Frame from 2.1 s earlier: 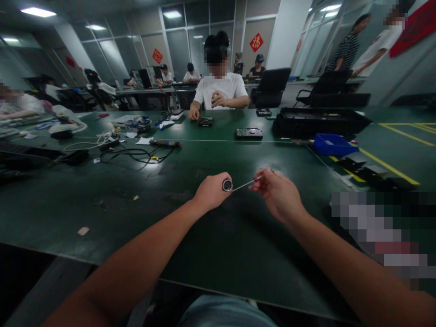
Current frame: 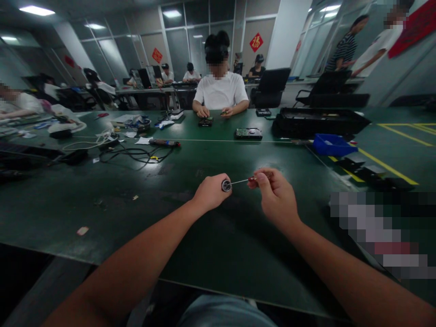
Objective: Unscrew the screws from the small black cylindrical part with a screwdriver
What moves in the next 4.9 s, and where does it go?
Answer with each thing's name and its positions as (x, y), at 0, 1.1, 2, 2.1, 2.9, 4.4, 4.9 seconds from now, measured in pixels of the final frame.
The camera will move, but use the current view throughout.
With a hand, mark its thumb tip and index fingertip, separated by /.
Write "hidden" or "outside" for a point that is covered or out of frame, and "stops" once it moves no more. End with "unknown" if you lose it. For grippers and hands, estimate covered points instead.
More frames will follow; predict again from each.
right hand: (257, 172)/(254, 174) (258, 171)/(255, 174) (256, 175)/(251, 175) (263, 168)/(256, 172) (251, 180)/(248, 178) stops

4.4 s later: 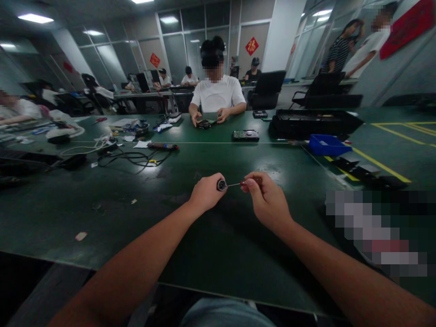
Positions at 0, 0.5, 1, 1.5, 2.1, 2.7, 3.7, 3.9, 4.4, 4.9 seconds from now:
small black cylindrical part: (221, 184) (221, 184) (220, 183) (221, 185) (222, 188) (220, 185) (222, 187) (226, 191) (228, 194) (228, 195)
small red-handled screwdriver: (243, 183) (244, 182) (244, 183) (249, 182) (249, 185) (247, 194) stops
left hand: (226, 188)/(224, 187) (226, 187)/(224, 186) (225, 187)/(223, 185) (225, 188)/(223, 188) (226, 191)/(225, 189) (224, 188)/(223, 187) (227, 191)/(225, 190) (230, 195)/(230, 193) (233, 199)/(234, 196) (234, 201)/(235, 197)
right hand: (248, 180)/(245, 179) (250, 180)/(246, 179) (249, 179)/(246, 179) (256, 177)/(252, 177) (253, 179)/(250, 180) (239, 193)/(237, 195) (235, 196)/(228, 193) (236, 193)/(230, 190) (233, 194)/(232, 189) (232, 195)/(235, 189)

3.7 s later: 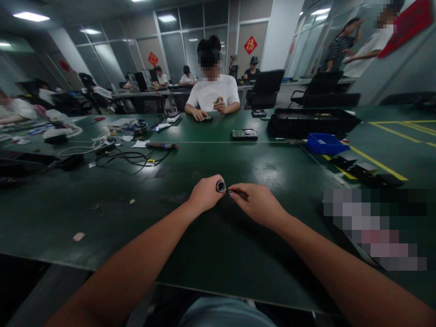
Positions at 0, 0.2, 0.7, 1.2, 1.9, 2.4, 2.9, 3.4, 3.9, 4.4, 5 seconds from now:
small black cylindrical part: (220, 186) (224, 190) (225, 193) (226, 194) (220, 186) stops
small red-handled screwdriver: (243, 194) (243, 192) (244, 192) (244, 191) (244, 185) (241, 180) (241, 185) (242, 184) (248, 178) (241, 181) (242, 188)
left hand: (224, 190)/(223, 189) (228, 194)/(228, 192) (230, 198)/(232, 195) (232, 199)/(233, 196) (227, 189)/(225, 188) stops
right hand: (232, 194)/(226, 192) (234, 192)/(228, 189) (231, 193)/(230, 188) (230, 193)/(233, 188) (236, 185)/(234, 181) (248, 178)/(245, 172) (242, 180)/(255, 194) (243, 182)/(240, 177) (256, 169)/(251, 174) (245, 177)/(243, 177) (238, 185)/(246, 192)

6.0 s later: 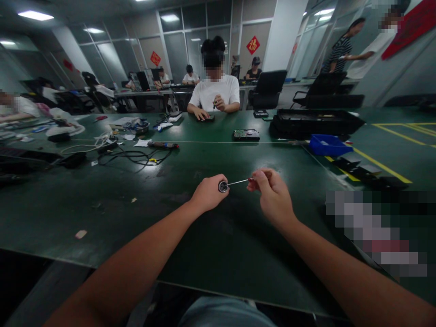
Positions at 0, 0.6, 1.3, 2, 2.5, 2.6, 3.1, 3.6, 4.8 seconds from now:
small red-handled screwdriver: (250, 180) (242, 186) (243, 188) (252, 181) (246, 180) (248, 180) (245, 182) (242, 188) (243, 186)
right hand: (257, 172)/(252, 175) (239, 183)/(249, 191) (245, 183)/(240, 183) (258, 168)/(253, 176) (254, 172)/(250, 175) (255, 172)/(251, 175) (250, 175)/(248, 179) (245, 184)/(241, 188) (241, 182)/(248, 190)

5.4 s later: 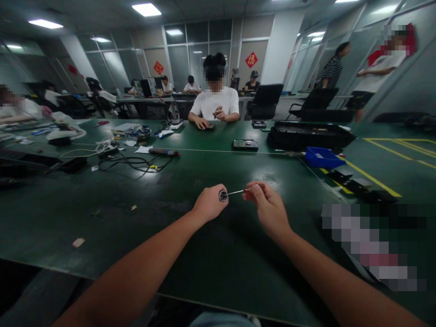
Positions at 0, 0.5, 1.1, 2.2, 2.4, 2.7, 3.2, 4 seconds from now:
right hand: (253, 183)/(248, 185) (254, 183)/(250, 185) (244, 199)/(241, 199) (245, 191)/(247, 194) (249, 192)/(246, 190) (250, 192)/(246, 192) (251, 190)/(247, 189) (260, 184)/(255, 186)

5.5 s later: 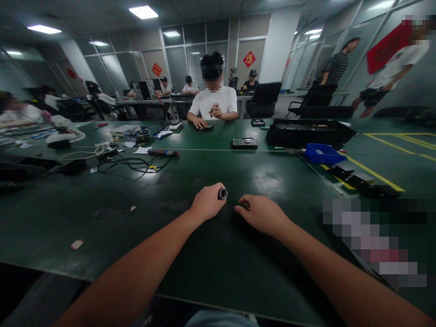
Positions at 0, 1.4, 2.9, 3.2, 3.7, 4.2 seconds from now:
small black cylindrical part: (222, 193) (228, 201) (224, 195) (223, 194) (223, 195) (221, 191)
small red-handled screwdriver: (245, 205) (248, 200) (248, 190) (247, 190) (243, 188) (240, 191)
left hand: (225, 197)/(225, 197) (232, 206)/(235, 203) (230, 198)/(228, 198) (230, 198)/(227, 197) (230, 199)/(228, 198) (227, 195)/(225, 194)
right hand: (238, 207)/(240, 208) (234, 201)/(236, 200) (243, 190)/(239, 187) (256, 185)/(251, 179) (249, 186)/(248, 183) (242, 194)/(241, 191)

